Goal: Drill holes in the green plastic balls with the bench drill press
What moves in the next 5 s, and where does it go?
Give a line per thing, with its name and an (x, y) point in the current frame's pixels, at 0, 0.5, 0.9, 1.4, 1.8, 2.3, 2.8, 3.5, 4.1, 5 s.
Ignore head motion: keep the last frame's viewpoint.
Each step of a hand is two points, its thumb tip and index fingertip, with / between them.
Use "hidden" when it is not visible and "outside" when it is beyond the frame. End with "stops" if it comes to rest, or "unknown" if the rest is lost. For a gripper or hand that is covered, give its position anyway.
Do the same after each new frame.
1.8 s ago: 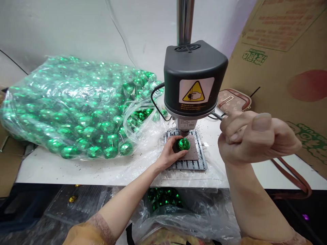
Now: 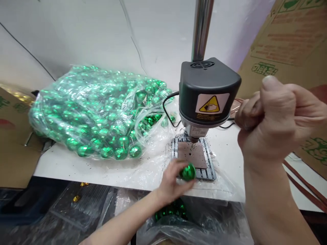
metal drill press feed lever: (231, 119) (230, 120) (230, 117) (230, 120) (232, 120) (232, 120) (232, 120) (230, 124) (230, 126) (229, 129)
shiny green plastic ball: hidden hidden hidden (167, 136) (177, 145) (185, 146) (189, 149) (191, 151) stops
left hand: (194, 183)/(189, 167) (157, 141)/(162, 137) (159, 120)/(162, 116) (169, 142)/(166, 132) (181, 147)/(176, 139) (188, 147)/(182, 140) (193, 154)/(187, 144) (196, 157)/(189, 146) stops
right hand: (259, 80)/(252, 117) (251, 78)/(260, 120) (253, 82)/(257, 123) (259, 81)/(257, 126) (267, 83)/(256, 126) (269, 85)/(250, 125) (267, 85)/(256, 125) (263, 118)/(250, 145) (252, 132)/(254, 154) (240, 144)/(247, 163)

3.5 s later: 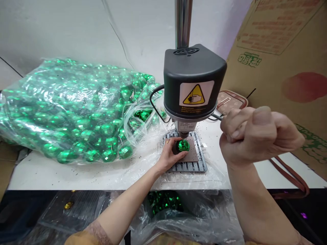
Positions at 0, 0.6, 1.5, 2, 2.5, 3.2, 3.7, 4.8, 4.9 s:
metal drill press feed lever: (217, 116) (217, 119) (217, 122) (217, 112) stops
shiny green plastic ball: (183, 146) (182, 146) (182, 146) (182, 147) (184, 197) hidden hidden hidden hidden
shiny green plastic ball: hidden hidden hidden hidden hidden hidden (156, 134) (181, 145) (182, 146)
left hand: (188, 152)/(181, 141) (187, 152)/(181, 141) (188, 152)/(181, 140) (188, 152)/(179, 141) (186, 208)/(190, 203) (152, 115)/(151, 114) (153, 129)/(154, 127) (187, 151)/(180, 140) (189, 151)/(180, 140)
right hand: (250, 108)/(237, 138) (239, 124)/(241, 146) (228, 137)/(235, 156) (243, 71)/(239, 113) (247, 55)/(243, 101) (247, 50)/(237, 102) (246, 58)/(240, 101) (249, 57)/(243, 104) (246, 58)/(243, 103)

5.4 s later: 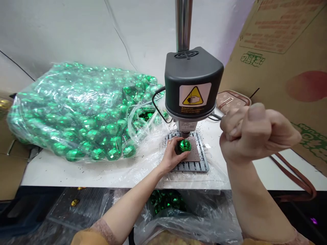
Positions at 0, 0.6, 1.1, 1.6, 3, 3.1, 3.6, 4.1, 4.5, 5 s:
shiny green plastic ball: hidden hidden hidden hidden hidden hidden (167, 137) (177, 142) (179, 143) (183, 144)
left hand: (190, 152)/(183, 140) (190, 152)/(183, 140) (190, 151)/(183, 140) (191, 152)/(184, 141) (153, 119)/(155, 113) (153, 119)/(154, 112) (167, 136)/(165, 132) (179, 145)/(176, 135) (181, 144)/(175, 138) (187, 149)/(181, 140)
right hand: (247, 105)/(235, 136) (233, 126)/(240, 147) (233, 135)/(236, 150) (242, 113)/(240, 143) unknown

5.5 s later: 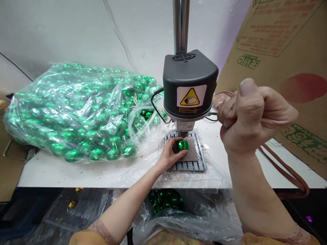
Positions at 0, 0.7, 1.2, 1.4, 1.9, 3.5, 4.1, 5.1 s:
metal drill press feed lever: (214, 114) (213, 118) (213, 120) (213, 121) (213, 117) (213, 112) stops
left hand: (188, 150)/(181, 140) (188, 150)/(182, 140) (188, 150)/(182, 140) (188, 151)/(182, 141) (188, 150)/(181, 140) (152, 117)/(153, 111) (155, 134)/(160, 135) (153, 119)/(153, 116)
right hand: (240, 83)/(229, 121) (238, 118)/(236, 141) (227, 130)/(234, 148) (225, 134)/(232, 149) (233, 104)/(237, 136) (236, 75)/(233, 115) (237, 75)/(236, 114) (236, 77)/(229, 117)

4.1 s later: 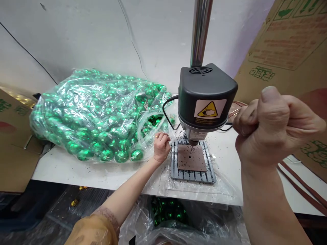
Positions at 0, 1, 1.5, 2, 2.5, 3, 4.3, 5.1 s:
metal drill press feed lever: (229, 123) (230, 124) (230, 124) (230, 124) (231, 124) (231, 124) (229, 130) (229, 130)
shiny green plastic ball: hidden hidden (159, 127) (172, 147) (185, 151) (190, 154) stops
left hand: (162, 139)/(168, 141) (161, 124)/(161, 121) (160, 128)/(160, 123) (177, 149)/(172, 139) (189, 156)/(184, 144) (194, 160)/(189, 147) (196, 161)/(191, 148) (197, 160)/(190, 148)
right hand: (258, 90)/(255, 128) (257, 92)/(247, 130) (254, 94)/(246, 130) (263, 93)/(253, 130) (266, 92)/(245, 127) (263, 93)/(246, 128) (258, 134)/(252, 152) (254, 135)/(255, 160)

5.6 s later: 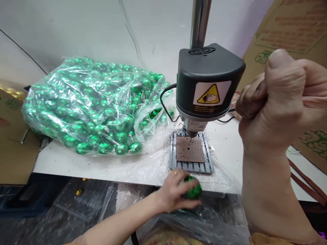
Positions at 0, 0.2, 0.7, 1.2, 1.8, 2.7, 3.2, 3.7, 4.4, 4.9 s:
metal drill press feed lever: (232, 110) (232, 110) (233, 109) (233, 109) (233, 110) (234, 112) (234, 112) (235, 112) (231, 119) (229, 120)
shiny green plastic ball: (192, 189) (179, 201) hidden hidden hidden hidden hidden hidden hidden hidden
shiny green plastic ball: hidden hidden hidden hidden (169, 134) (181, 141) (186, 143) (189, 145) stops
left hand: (197, 200)/(198, 182) (183, 202)/(188, 188) (162, 116)/(163, 112) unknown
right hand: (269, 55)/(261, 103) (270, 52)/(263, 103) (268, 57)/(258, 102) (274, 58)/(254, 106) (277, 45)/(260, 106) (273, 62)/(256, 109) (277, 54)/(257, 109) (272, 55)/(258, 108) (269, 119)/(249, 142) (261, 138)/(252, 152)

